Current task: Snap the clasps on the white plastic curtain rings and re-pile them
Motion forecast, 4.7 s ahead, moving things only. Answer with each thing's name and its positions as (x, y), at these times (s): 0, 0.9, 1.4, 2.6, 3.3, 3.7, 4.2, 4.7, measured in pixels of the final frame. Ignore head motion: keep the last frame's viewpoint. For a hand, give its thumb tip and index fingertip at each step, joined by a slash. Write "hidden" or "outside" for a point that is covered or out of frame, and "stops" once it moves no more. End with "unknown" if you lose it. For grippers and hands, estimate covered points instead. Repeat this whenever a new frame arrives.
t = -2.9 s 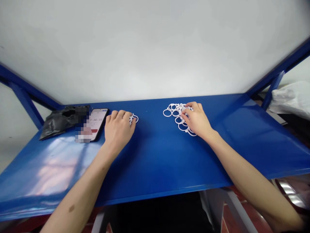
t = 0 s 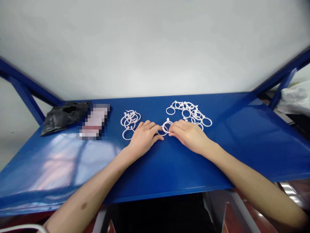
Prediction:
white plastic curtain rings: (166, 128) (162, 131) (162, 129) (142, 112) (136, 118) hidden hidden hidden
white plastic curtain ring: hidden hidden hidden hidden (184, 127) (170, 137) (168, 136) (157, 120)
left hand: (162, 136)/(160, 132) (162, 136)/(158, 137) (160, 134)/(160, 140) (142, 118)/(145, 118) (142, 117)/(139, 115) (168, 148)/(168, 140) (165, 142)/(165, 142) (155, 127)/(158, 127)
right hand: (170, 132)/(171, 133) (164, 135)/(165, 137) (165, 136)/(165, 136) (174, 126)/(170, 119) (184, 123)/(187, 123) (168, 132)/(172, 133) (167, 131)/(168, 132) (167, 133)/(166, 130)

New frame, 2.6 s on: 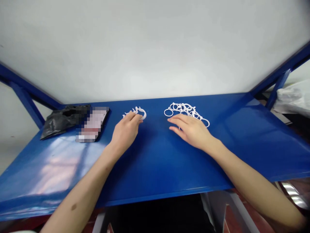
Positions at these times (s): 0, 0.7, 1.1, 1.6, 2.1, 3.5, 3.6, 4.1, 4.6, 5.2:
white plastic curtain rings: (140, 115) (134, 120) hidden hidden hidden hidden hidden hidden hidden hidden
white plastic curtain ring: hidden (182, 129) (168, 139) (166, 137) (155, 122) hidden hidden hidden hidden hidden
white plastic curtain ring: hidden hidden (169, 134) (163, 132) (164, 132) (162, 135) (162, 134) (134, 117) hidden hidden
left hand: (140, 120)/(143, 120) (140, 119)/(137, 118) (166, 150)/(166, 141) (164, 143)/(163, 143) (153, 129)/(155, 129) (161, 138)/(158, 143) (160, 137)/(158, 142) (137, 120)/(137, 122) (144, 121)/(140, 119) (147, 124)/(145, 123)
right hand: (171, 128)/(168, 121) (182, 125)/(185, 125) (166, 134)/(170, 134) (165, 132)/(166, 134) (165, 135)/(164, 132) (163, 139)/(166, 138) (163, 138)/(166, 138) (184, 115)/(181, 114) (192, 129)/(187, 129) (198, 133)/(195, 136)

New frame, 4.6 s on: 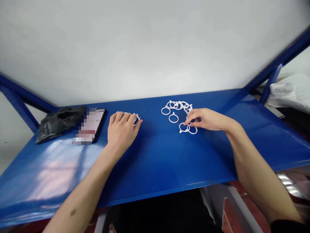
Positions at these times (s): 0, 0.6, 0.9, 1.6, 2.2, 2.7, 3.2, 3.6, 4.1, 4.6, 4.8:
pair of white curtain rings: (188, 129) (188, 130) (184, 133) (160, 134) (159, 133) (159, 133) (149, 121) (143, 123) hidden hidden hidden
white plastic curtain ring: (173, 118) (173, 118) (173, 118) (173, 118) (173, 118) (173, 118) (173, 118) (173, 117) (168, 114) (157, 129) (158, 128)
white plastic curtain ring: (166, 111) (166, 111) (166, 111) (166, 111) (166, 111) (166, 111) (166, 111) (166, 111) (166, 113) (157, 128) (158, 127)
left hand: (141, 120)/(137, 118) (144, 123)/(142, 122) (146, 123)/(144, 122) (156, 137)/(157, 142) (154, 136)/(157, 140) (158, 136)/(154, 142) (148, 127)/(148, 129) (141, 126)/(144, 119) (150, 127)/(152, 124) (157, 136)/(157, 139) (155, 135)/(157, 139)
right hand: (189, 126)/(184, 127) (195, 130)/(193, 133) (188, 136)/(187, 139) (162, 142)/(161, 140) (161, 137)/(162, 138) (163, 136)/(163, 139) (164, 129)/(158, 122) (175, 119)/(174, 121) (166, 116)/(166, 117) (161, 135)/(161, 136) (160, 134)/(163, 136)

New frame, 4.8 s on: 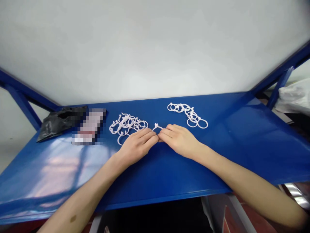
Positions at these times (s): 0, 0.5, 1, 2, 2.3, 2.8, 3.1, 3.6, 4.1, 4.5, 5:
white plastic curtain ring: (157, 131) (152, 125) (141, 125) hidden hidden hidden hidden hidden hidden hidden hidden
white plastic curtain ring: (157, 131) (152, 125) (141, 125) hidden hidden hidden hidden hidden hidden hidden hidden
white plastic curtain rings: hidden hidden (192, 121) (163, 134) (152, 125) (141, 128) hidden hidden hidden hidden hidden
white plastic curtain ring: (203, 124) (203, 124) (203, 124) (203, 124) (203, 124) (201, 123) (197, 122) (183, 120) (177, 125) (178, 122) (187, 112)
white plastic curtain ring: hidden hidden hidden (178, 126) (178, 126) (178, 126) (178, 126) (178, 126) (177, 126) (178, 122) (187, 112)
left hand: (154, 139)/(156, 143) (149, 132)/(154, 130) (147, 131)/(140, 130) (158, 138)/(159, 142) (148, 132)/(151, 134) (145, 128)/(142, 128) (143, 125)/(140, 126) (146, 127)/(145, 128) (144, 126)/(142, 123) (151, 133)/(153, 132) (152, 134)/(154, 134)
right hand: (160, 138)/(162, 140) (165, 131)/(164, 124) (192, 127)/(192, 126) (166, 138)/(166, 142) (168, 132)/(165, 128) (207, 122)/(201, 121) (201, 125)/(200, 123) (183, 125)/(182, 126) (177, 130)/(177, 131) (178, 125)/(180, 126) (183, 115)/(186, 116)

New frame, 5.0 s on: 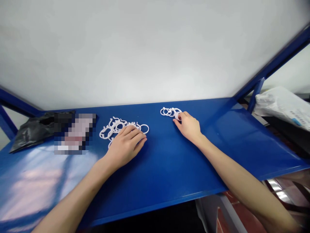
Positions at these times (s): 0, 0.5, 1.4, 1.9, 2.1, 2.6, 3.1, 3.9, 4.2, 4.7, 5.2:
white plastic curtain ring: (179, 116) (153, 142) (136, 126) hidden hidden hidden hidden hidden hidden hidden hidden
white plastic curtain ring: (179, 116) (153, 142) (136, 126) hidden hidden hidden hidden hidden hidden hidden hidden
white plastic curtain rings: hidden (174, 112) (174, 112) (174, 117) (173, 120) (175, 120) (157, 137) (158, 139) (158, 142) stops
white plastic curtain ring: hidden (164, 111) (164, 111) (168, 115) (169, 118) (162, 119) stops
left hand: (144, 139)/(146, 138) (156, 151)/(154, 151) (136, 131)/(138, 131) (138, 132)/(139, 130) (140, 133)/(140, 130) (143, 135)/(144, 131) (156, 141)/(152, 140) (152, 142)/(152, 140) (150, 141)/(149, 141) (155, 146)/(154, 145) (158, 151)/(157, 153)
right hand: (175, 119)/(178, 120) (156, 150)/(159, 151) (177, 117)/(175, 112) (178, 121)/(180, 124) (177, 122)/(180, 125) (177, 118)/(180, 123) (158, 141)/(161, 142) (164, 144)/(164, 145) (158, 150)/(163, 146) (163, 149)/(163, 148) (160, 150)/(159, 139)

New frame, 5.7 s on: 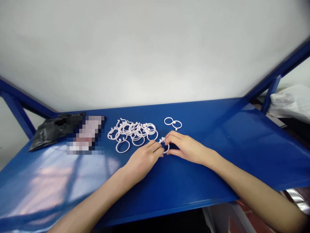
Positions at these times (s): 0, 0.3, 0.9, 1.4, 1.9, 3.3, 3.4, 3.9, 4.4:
white plastic curtain rings: (164, 146) (163, 145) (162, 143) (154, 133) hidden hidden hidden hidden hidden
white plastic curtain ring: (169, 121) (169, 121) (169, 121) (169, 121) (169, 121) (162, 146) (163, 148) (164, 148) (164, 141)
white plastic curtain ring: (177, 124) (177, 124) (177, 124) (177, 124) (182, 127) (163, 146) (164, 148) (165, 148) (165, 141)
left hand: (163, 153)/(162, 155) (161, 149)/(161, 155) (161, 151)/(159, 153) (154, 141)/(152, 143) (140, 130)/(138, 130) (156, 149)/(162, 147) (159, 153)/(160, 155) (162, 153)/(160, 157) (161, 147)/(161, 147)
right hand: (168, 152)/(166, 146) (165, 153)/(167, 153) (164, 149)/(167, 151) (171, 138)/(165, 133) (184, 130)/(184, 132) (168, 149)/(166, 152) (170, 152)/(167, 154) (166, 153)/(168, 156) (168, 148)/(163, 146)

